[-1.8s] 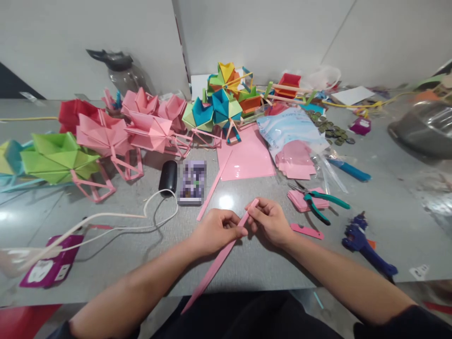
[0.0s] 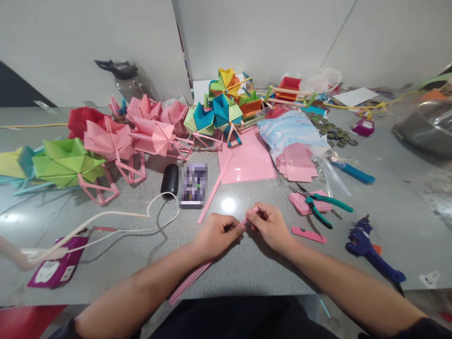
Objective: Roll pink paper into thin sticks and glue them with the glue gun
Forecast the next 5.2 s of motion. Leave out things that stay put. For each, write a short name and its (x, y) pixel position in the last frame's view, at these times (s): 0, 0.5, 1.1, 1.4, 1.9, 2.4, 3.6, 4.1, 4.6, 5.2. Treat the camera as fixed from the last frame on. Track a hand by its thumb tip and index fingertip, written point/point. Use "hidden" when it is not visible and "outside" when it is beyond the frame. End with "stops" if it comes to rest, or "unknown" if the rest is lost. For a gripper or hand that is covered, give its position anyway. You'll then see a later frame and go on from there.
long folded pink paper strip: (218, 252) (215, 259) (210, 266) (209, 264) (209, 263) (208, 271) (206, 246) (205, 245) (213, 247) (214, 235)
left hand: (248, 226)/(243, 240) (248, 229)/(244, 236) (246, 229)/(241, 237) (250, 230)/(241, 237) (251, 230)/(241, 239) (249, 254)/(241, 257) (229, 202)/(232, 218) (227, 204)/(225, 219) (240, 215)/(229, 221) (235, 206)/(229, 218)
right hand: (244, 210)/(251, 223) (244, 211)/(253, 227) (241, 213)/(250, 227) (240, 214)/(247, 227) (246, 212)/(247, 228) (208, 215)/(201, 202) (229, 199)/(241, 204) (230, 201)/(234, 205) (233, 196)/(243, 201) (225, 205)/(235, 215)

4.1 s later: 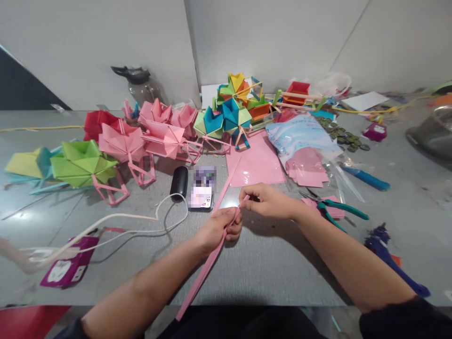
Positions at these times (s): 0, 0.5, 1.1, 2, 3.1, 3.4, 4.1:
long folded pink paper strip: (217, 250) (224, 252) (225, 239) (231, 228) (238, 222) (249, 226) (252, 229)
left hand: (239, 208)/(236, 223) (251, 220)/(239, 226) (245, 210)/(239, 222) (246, 211)/(243, 221) (247, 217)/(244, 226) (256, 228)/(253, 236) (259, 231)/(254, 241)
right hand: (241, 205)/(245, 209) (244, 200)/(253, 205) (235, 209)/(246, 219) (234, 206)/(243, 216) (237, 186)/(234, 196) (213, 203)/(211, 183) (210, 218)/(207, 205)

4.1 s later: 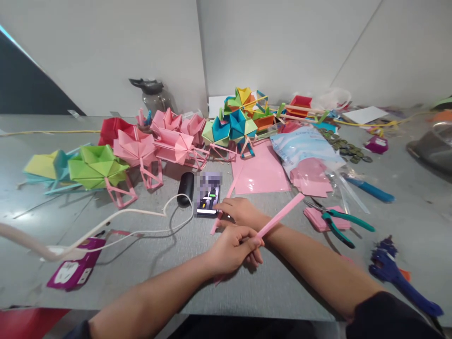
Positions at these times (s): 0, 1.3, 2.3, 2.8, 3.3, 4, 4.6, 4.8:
long folded pink paper strip: (259, 235) (239, 206) (249, 181) (251, 173) (252, 175) (246, 171) (239, 168) (239, 166)
left hand: (266, 238)/(261, 248) (248, 212)/(242, 218) (248, 218)/(243, 219) (250, 213)/(240, 221) (244, 211)/(243, 219) (245, 219)/(240, 222) (239, 216)/(238, 223) (237, 215)/(236, 223)
right hand: (216, 224)/(213, 210) (235, 185)/(249, 198) (235, 189)/(252, 197) (233, 202)/(247, 207) (235, 200)/(249, 207) (233, 213)/(241, 217) (228, 207)/(240, 211) (227, 205)/(238, 211)

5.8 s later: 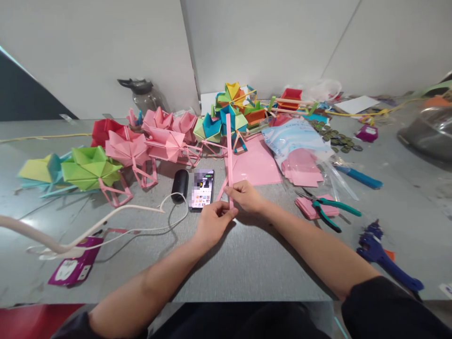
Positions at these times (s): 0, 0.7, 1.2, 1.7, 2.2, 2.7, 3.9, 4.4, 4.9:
long folded pink paper strip: (230, 165) (236, 170) (232, 181) (233, 189) (259, 201) (264, 207) (269, 209) stops
left hand: (236, 210)/(234, 215) (240, 213)/(234, 222) (238, 209)/(234, 220) (239, 208)/(235, 219) (255, 231)/(248, 242) (257, 235)/(249, 244) (260, 242)/(252, 251) stops
right hand: (220, 188)/(236, 200) (227, 182)/(239, 197) (222, 187)/(236, 201) (227, 184)/(228, 198) (203, 210)/(203, 187) (205, 208)/(208, 185) (192, 221)/(192, 197) stops

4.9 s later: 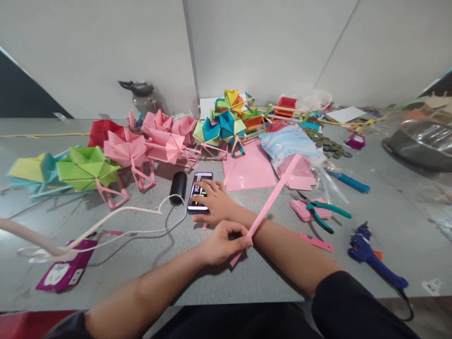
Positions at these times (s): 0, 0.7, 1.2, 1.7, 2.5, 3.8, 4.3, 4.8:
right hand: (190, 224)/(189, 201) (204, 211)/(202, 196) (204, 217)/(202, 206) (204, 211)/(203, 200) (191, 218)/(190, 195) (194, 220)/(192, 197) (196, 220)/(195, 201) (201, 216)/(200, 203)

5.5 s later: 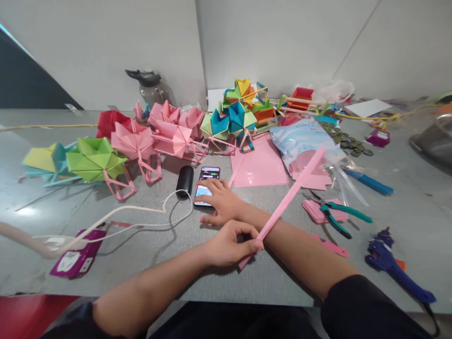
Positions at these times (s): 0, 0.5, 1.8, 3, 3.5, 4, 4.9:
long folded pink paper strip: (282, 207) (283, 207) (284, 208) (285, 209) (282, 209) (282, 208) (293, 208)
right hand: (197, 224)/(193, 203) (203, 205)/(206, 189) (201, 214)/(206, 199) (198, 211)/(199, 188) (200, 215)/(200, 193) (200, 217)/(199, 198) (199, 212)/(200, 192)

